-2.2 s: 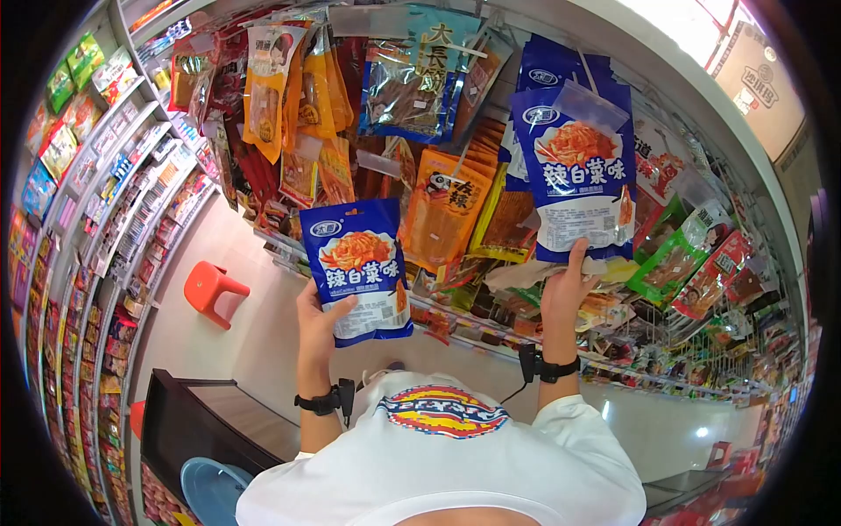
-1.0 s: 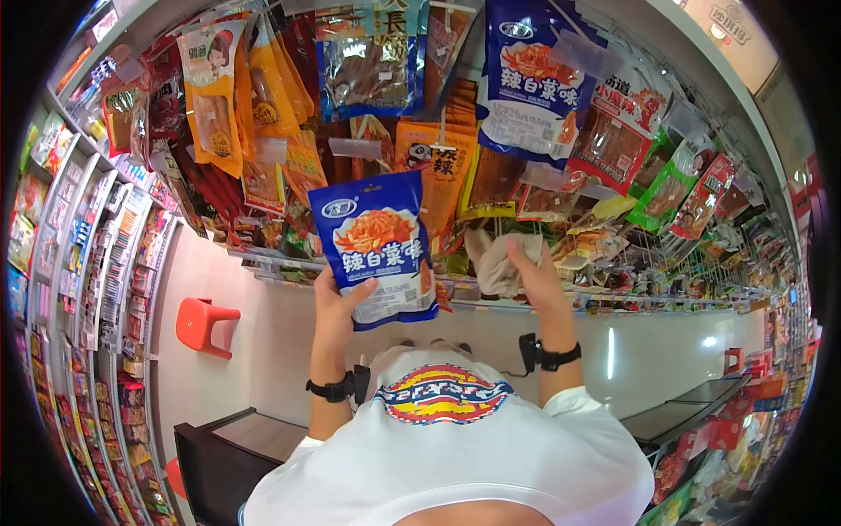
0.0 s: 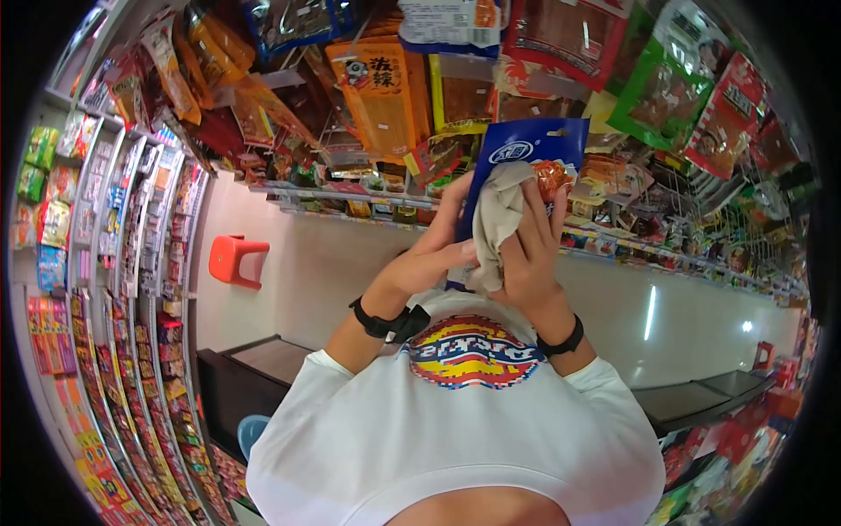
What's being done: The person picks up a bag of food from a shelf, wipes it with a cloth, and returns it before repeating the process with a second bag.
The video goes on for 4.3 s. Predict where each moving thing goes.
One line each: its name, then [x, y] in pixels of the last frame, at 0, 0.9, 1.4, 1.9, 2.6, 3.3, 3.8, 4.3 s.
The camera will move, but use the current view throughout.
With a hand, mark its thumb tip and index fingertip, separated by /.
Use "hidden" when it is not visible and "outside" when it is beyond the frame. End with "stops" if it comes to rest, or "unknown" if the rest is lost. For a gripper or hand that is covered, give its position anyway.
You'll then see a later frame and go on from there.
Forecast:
blue kimchi-flavor snack bag: [516, 191] [516, 234] [513, 250] [517, 231] [502, 254] [509, 268] [488, 261] [464, 251]
off-white wiping cloth: [499, 217] [563, 210] [541, 238] [500, 252] [599, 254] [593, 265] [603, 281] [526, 253]
left hand: [481, 244]/[478, 171] [485, 220]/[522, 200] [494, 229]/[524, 222] [464, 208]/[515, 198] [438, 202]/[477, 190] [448, 220]/[479, 210] [422, 218]/[460, 207] [396, 218]/[438, 197]
right hand: [479, 252]/[493, 223] [536, 237]/[548, 202] [531, 277]/[538, 224] [497, 292]/[502, 270] [583, 258]/[582, 228] [574, 251]/[577, 254] [619, 297]/[614, 270] [522, 288]/[524, 258]

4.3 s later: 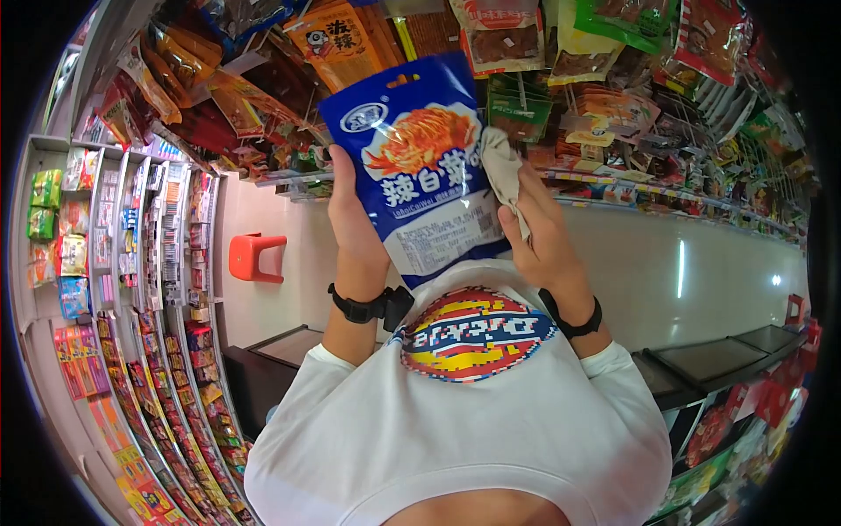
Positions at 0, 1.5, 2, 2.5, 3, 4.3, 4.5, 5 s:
blue kimchi-flavor snack bag: [423, 174] [417, 138] [382, 134] [389, 135] [397, 130] [320, 168] [319, 172] [381, 183]
off-white wiping cloth: [502, 168] [440, 202] [464, 197] [482, 198] [501, 200] [444, 216] [477, 200] [437, 180]
left hand: [335, 146]/[386, 122] [333, 127]/[388, 95] [301, 140]/[332, 105] [314, 142]/[343, 117] [322, 135]/[348, 106] [247, 190]/[271, 150] [251, 196]/[277, 153] [306, 179]/[365, 141]
right hand: [504, 210]/[501, 176] [444, 256]/[442, 241] [467, 242]/[472, 231] [480, 233]/[493, 215] [500, 228]/[507, 207] [474, 232]/[464, 203] [502, 229]/[486, 196] [442, 222]/[442, 182]

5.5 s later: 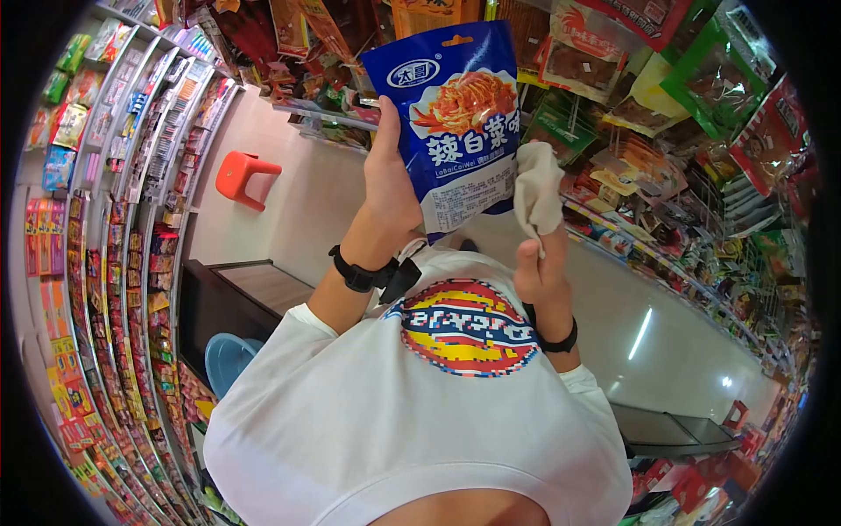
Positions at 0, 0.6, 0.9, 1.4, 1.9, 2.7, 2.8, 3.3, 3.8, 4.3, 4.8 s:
blue kimchi-flavor snack bag: [455, 131] [458, 129] [454, 124] [484, 114] [465, 135] [525, 172] [524, 174] [524, 198] [566, 193] [619, 268] [601, 151]
off-white wiping cloth: [537, 188] [524, 188] [522, 185] [529, 178] [500, 243] [497, 156] [502, 151] [611, 189] [670, 270] [628, 318] [556, 185]
left hand: [380, 97]/[446, 86] [393, 94]/[451, 79] [387, 89]/[447, 76] [381, 88]/[451, 66] [427, 119]/[451, 106] [464, 132]/[523, 134] [459, 132]/[519, 138] [470, 144]/[514, 153] [557, 151]/[564, 156] [636, 206]/[635, 249] [590, 70]/[617, 115]
right hand: [529, 243]/[532, 184] [513, 234]/[521, 177] [484, 241]/[512, 177] [506, 213]/[527, 178] [520, 187]/[527, 180] [469, 223]/[501, 153] [477, 212]/[515, 150] [594, 219]/[606, 197] [583, 312]/[658, 268] [569, 263]/[610, 269] [500, 187]/[516, 180]

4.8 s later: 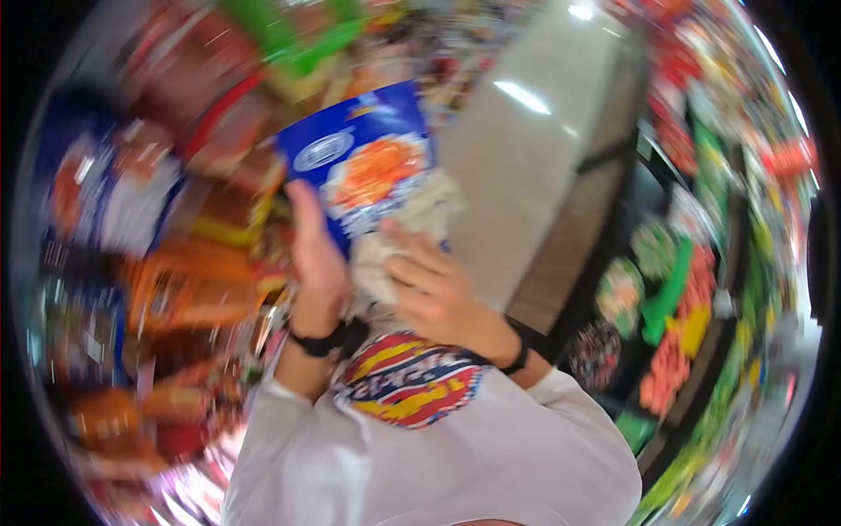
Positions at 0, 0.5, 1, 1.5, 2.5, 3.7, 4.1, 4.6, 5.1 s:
blue kimchi-flavor snack bag: [374, 191] [245, 289] [269, 382] [277, 336] [305, 321] [322, 331] [327, 337] [337, 334] [332, 342]
off-white wiping cloth: [401, 243] [274, 298] [353, 327] [402, 205] [469, 249] [529, 122] [514, 184] [515, 194] [457, 179]
left hand: [287, 183]/[337, 155] [204, 324]/[231, 260] [239, 442]/[218, 388] [230, 402]/[217, 348] [257, 381]/[251, 337] [284, 398]/[271, 358] [287, 404]/[276, 363] [291, 394]/[282, 351] [292, 407]/[280, 369]
right hand: [395, 300]/[391, 286] [311, 355]/[283, 317] [392, 338]/[385, 333] [426, 219]/[403, 183] [633, 266]/[560, 237] [674, 166]/[619, 159] [642, 195]/[576, 187] [700, 143]/[644, 119] [744, 108]/[683, 28]

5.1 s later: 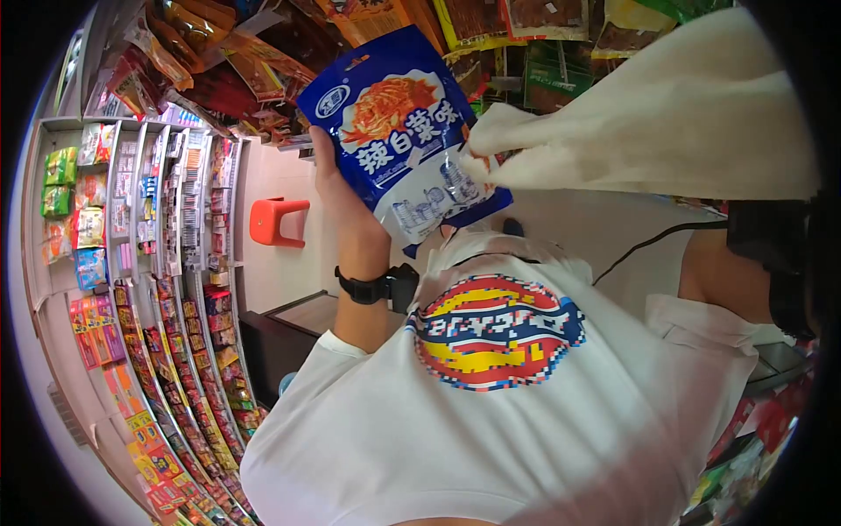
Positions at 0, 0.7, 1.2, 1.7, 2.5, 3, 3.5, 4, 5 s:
blue kimchi-flavor snack bag: [405, 139] [409, 135] [399, 134] [562, 114] [601, 129] [596, 141] [575, 122] [576, 123] [546, 107]
off-white wiping cloth: [670, 125] [710, 93] [585, 105] [481, 204] hidden hidden hidden hidden hidden
left hand: [313, 129]/[348, 105] [319, 122]/[360, 95] [304, 123]/[362, 88] unknown

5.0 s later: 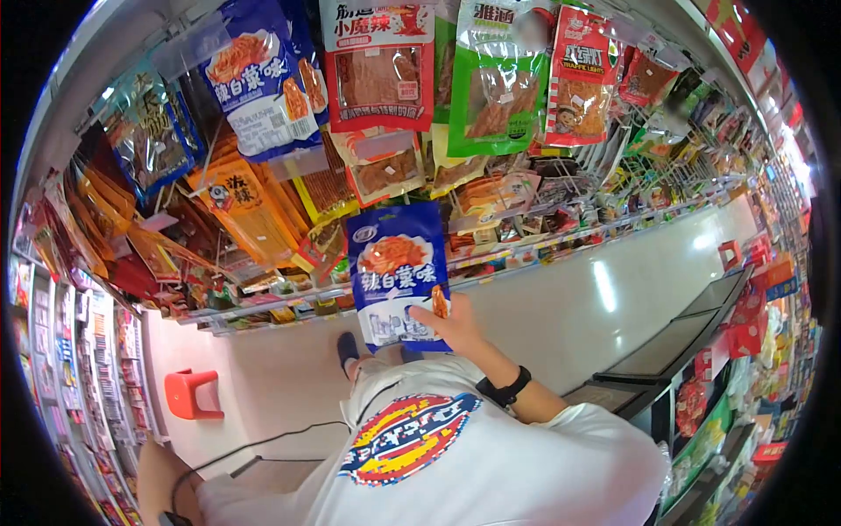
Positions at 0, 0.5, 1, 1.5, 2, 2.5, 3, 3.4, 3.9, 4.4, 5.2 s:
blue kimchi-flavor snack bag: [398, 276] [285, 305] [197, 302] [135, 330] [113, 375] [109, 373] [124, 378] [121, 391] [123, 377] [112, 379] [114, 382]
off-white wiping cloth: hidden hidden hidden hidden [130, 350] [92, 369] [111, 378] [107, 356] [102, 377] [112, 380] [112, 378]
right hand: [415, 313]/[419, 310] [311, 335]/[313, 319] [213, 328]/[221, 316] [146, 350]/[150, 340] [127, 349]/[125, 339] [102, 379]/[90, 368] [118, 385]/[112, 377] [113, 365]/[108, 354] [110, 388]/[103, 377] [123, 394]/[111, 380] [123, 392]/[114, 381]

